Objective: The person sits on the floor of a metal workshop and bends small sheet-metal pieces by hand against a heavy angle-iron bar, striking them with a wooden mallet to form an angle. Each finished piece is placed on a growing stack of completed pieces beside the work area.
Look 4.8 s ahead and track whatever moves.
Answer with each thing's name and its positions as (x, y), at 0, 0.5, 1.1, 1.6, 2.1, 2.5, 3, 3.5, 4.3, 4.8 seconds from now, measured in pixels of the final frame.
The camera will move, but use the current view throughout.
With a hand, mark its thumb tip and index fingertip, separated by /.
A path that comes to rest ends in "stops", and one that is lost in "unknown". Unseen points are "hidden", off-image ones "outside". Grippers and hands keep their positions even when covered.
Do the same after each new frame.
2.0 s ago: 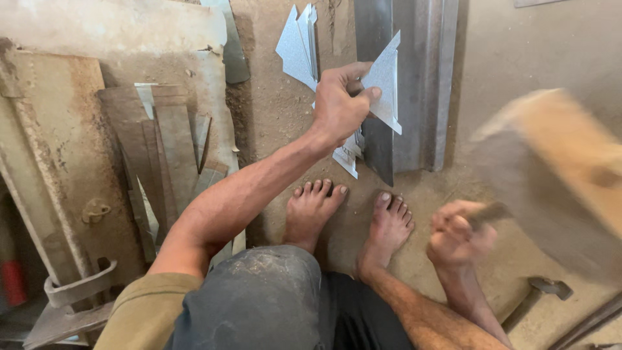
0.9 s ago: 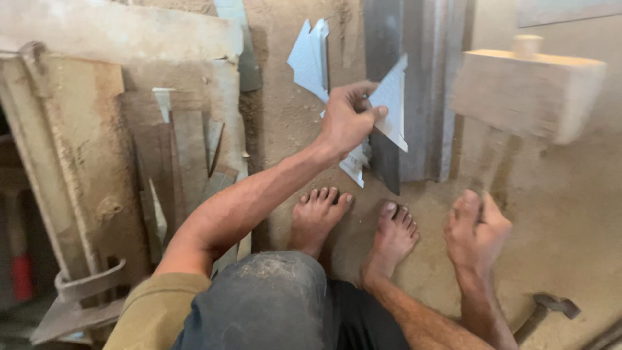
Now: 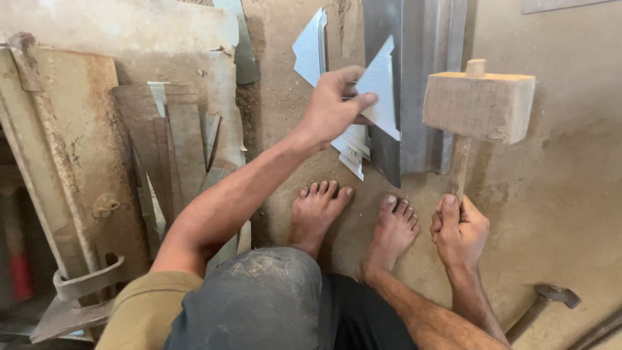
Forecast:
wooden mallet: (478, 107) (559, 188) (557, 205) (544, 105) (458, 91) (496, 114) (492, 118) (488, 116) (544, 133) (470, 125)
triangular sheet-metal piece: (381, 87) (393, 90) (393, 90) (393, 91) (393, 91) (354, 116) (354, 116) hidden hidden hidden
triangular sheet-metal piece: hidden hidden hidden hidden hidden (310, 46) (292, 39) (372, 85) (392, 86) (392, 87)
left hand: (375, 94)/(381, 77) (386, 97)/(391, 82) (387, 97)/(392, 80) (386, 97)/(390, 80) (387, 96)/(389, 79) (323, 70)/(296, 42) (292, 53)/(281, 31) (363, 88)/(369, 74) (385, 90)/(390, 72) (384, 91)/(391, 77)
right hand: (447, 195)/(439, 212) (458, 221)/(449, 221) (457, 214)/(455, 217) (460, 197)/(455, 208) (445, 184)/(451, 197) (460, 199)/(450, 215) (456, 202)/(445, 218) (453, 203)/(442, 220) (456, 201)/(455, 211) (448, 203)/(447, 210)

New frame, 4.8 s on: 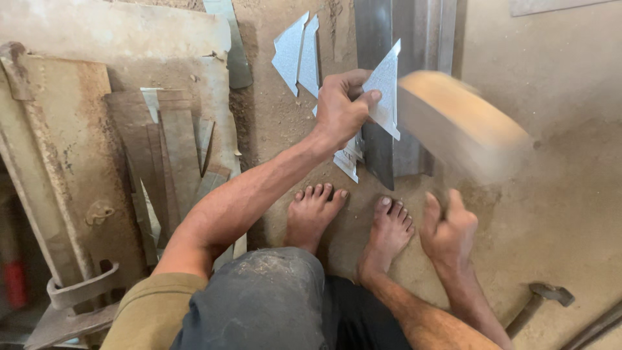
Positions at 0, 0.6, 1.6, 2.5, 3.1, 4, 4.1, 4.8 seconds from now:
wooden mallet: (462, 126) (483, 117) (477, 117) (450, 121) (540, 193) (499, 108) (490, 115) (484, 119)
triangular sheet-metal piece: (385, 89) (386, 89) (344, 121) hidden hidden hidden hidden hidden
triangular sheet-metal piece: (289, 54) (289, 54) (294, 54) (384, 95) (385, 96) (379, 118) (362, 118) (345, 122)
triangular sheet-metal piece: hidden hidden hidden (306, 56) (306, 56) (306, 56) (306, 56) (276, 54)
left hand: (377, 94)/(384, 80) (378, 95)/(383, 80) (296, 71)/(278, 42) (376, 105)/(378, 81) (378, 107)/(382, 82) (370, 123)/(365, 97) (346, 100)/(332, 71) (270, 58)/(260, 46)
right hand: (441, 204)/(441, 211) (442, 191)/(441, 204) (446, 201)/(436, 216) (445, 207)/(442, 213) (453, 219)/(452, 219) (457, 198)/(445, 214) (455, 202)/(443, 217) (450, 203)/(436, 218)

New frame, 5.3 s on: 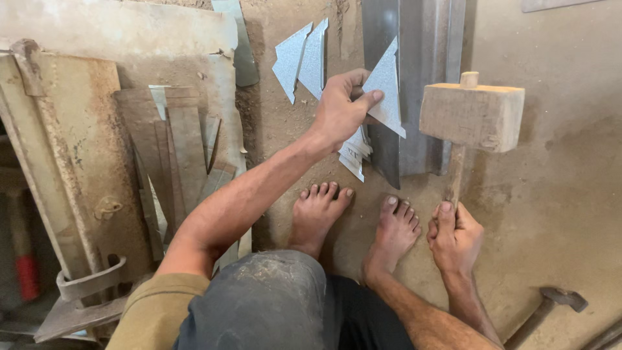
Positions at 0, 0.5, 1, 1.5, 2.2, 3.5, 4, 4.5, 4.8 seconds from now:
wooden mallet: (471, 118) (454, 106) (562, 194) (551, 95) (537, 102) (463, 125) (571, 171) (518, 91) (529, 82)
triangular sheet-metal piece: (387, 87) (393, 87) (394, 86) (393, 86) (386, 113) hidden hidden hidden hidden
triangular sheet-metal piece: (290, 60) (290, 60) (290, 60) (290, 60) (290, 60) (392, 94) stops
left hand: (381, 92)/(387, 86) (386, 89)/(391, 79) (388, 92)/(394, 78) (387, 91)/(392, 78) (380, 110)/(379, 93) (384, 102)/(389, 82) stops
right hand: (446, 200)/(436, 216) (439, 195)/(450, 210) (460, 213)/(459, 216) (462, 195)/(456, 202) (476, 194)/(459, 211) (446, 207)/(454, 216) (468, 225)/(460, 223) (459, 194)/(454, 206) (465, 188)/(457, 206)

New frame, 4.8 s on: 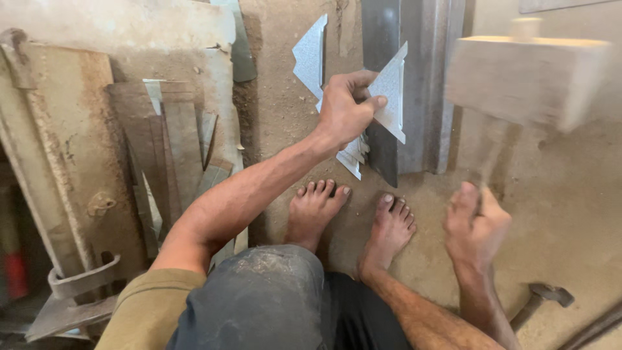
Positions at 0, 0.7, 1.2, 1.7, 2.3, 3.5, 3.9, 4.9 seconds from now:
wooden mallet: (525, 83) (505, 121) (492, 124) (480, 106) (516, 162) (520, 109) (491, 118) (578, 211)
triangular sheet-metal piece: (391, 92) (348, 123) hidden hidden hidden hidden hidden hidden
triangular sheet-metal piece: (311, 54) (310, 55) (340, 70) (387, 88) (391, 89) (368, 130) (348, 126) hidden
triangular sheet-metal piece: hidden hidden (296, 39) (296, 39) (296, 39) (296, 39) (294, 37) (393, 95)
left hand: (383, 102)/(389, 83) (307, 69)/(291, 49) (329, 83)/(331, 60) (380, 91)/(385, 81) (382, 92)/(382, 73) (362, 116)/(354, 84) (306, 49)/(284, 16) (383, 102)/(387, 79)
right hand: (461, 187)/(452, 204) (457, 206)/(444, 219) (452, 208)/(441, 223) (455, 207)/(445, 219) (435, 205)/(443, 212) (468, 200)/(455, 215) (452, 204)/(440, 218) (493, 248)/(477, 230)

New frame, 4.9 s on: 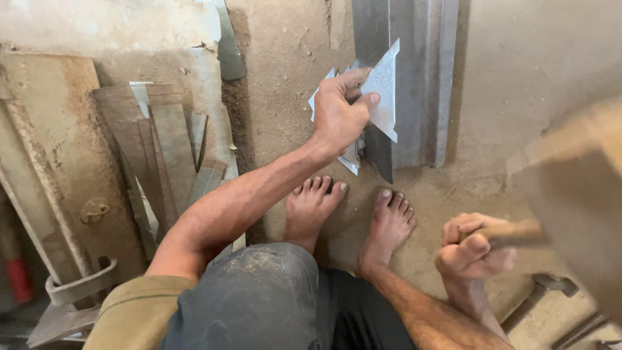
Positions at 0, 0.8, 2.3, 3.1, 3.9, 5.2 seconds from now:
wooden mallet: (578, 204) (512, 81) (507, 131) (507, 131) (513, 134) (520, 121)
stack of sheet-metal pieces: (342, 122) (342, 122) (330, 112) (329, 115) (324, 121) (310, 62)
left hand: (377, 95)/(380, 71) (376, 95)/(381, 77) (322, 132)/(347, 120) (327, 130)/(339, 124) (327, 134)/(330, 130) (305, 99)/(296, 90)
right hand: (491, 243)/(475, 225) (448, 188)/(443, 194) (468, 190)/(466, 211) (468, 186)/(463, 209) (470, 189)/(466, 203) (480, 188)/(468, 194)

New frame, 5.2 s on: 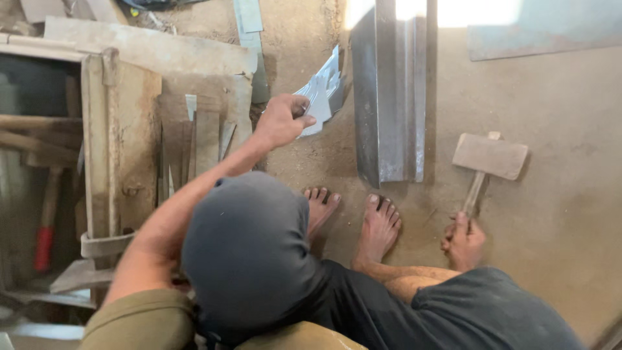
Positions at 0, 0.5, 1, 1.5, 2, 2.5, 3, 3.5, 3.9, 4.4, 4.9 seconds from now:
wooden mallet: (490, 157) (482, 132) (490, 155) (447, 129) (475, 133) (538, 235) (540, 230) (543, 240) (517, 213) (462, 128) (504, 162)
left hand: (313, 122)/(306, 115) (359, 132)/(367, 114) (365, 134)/(369, 117) (365, 137)/(371, 117) (362, 135)/(370, 119) (365, 135)/(371, 117) (366, 134)/(369, 120) (367, 134)/(366, 124) (368, 136)/(367, 125) (368, 136)/(367, 127) (372, 133)/(358, 120)
right hand: (460, 213)/(451, 219) (402, 133)/(401, 131) (437, 200)/(434, 203) (433, 192)/(435, 201) (441, 197)/(435, 211) (484, 235)/(476, 220) (481, 241)/(465, 222) (482, 238)/(466, 215) (457, 230)/(449, 219) (429, 193)/(415, 209) (434, 202)/(421, 206)

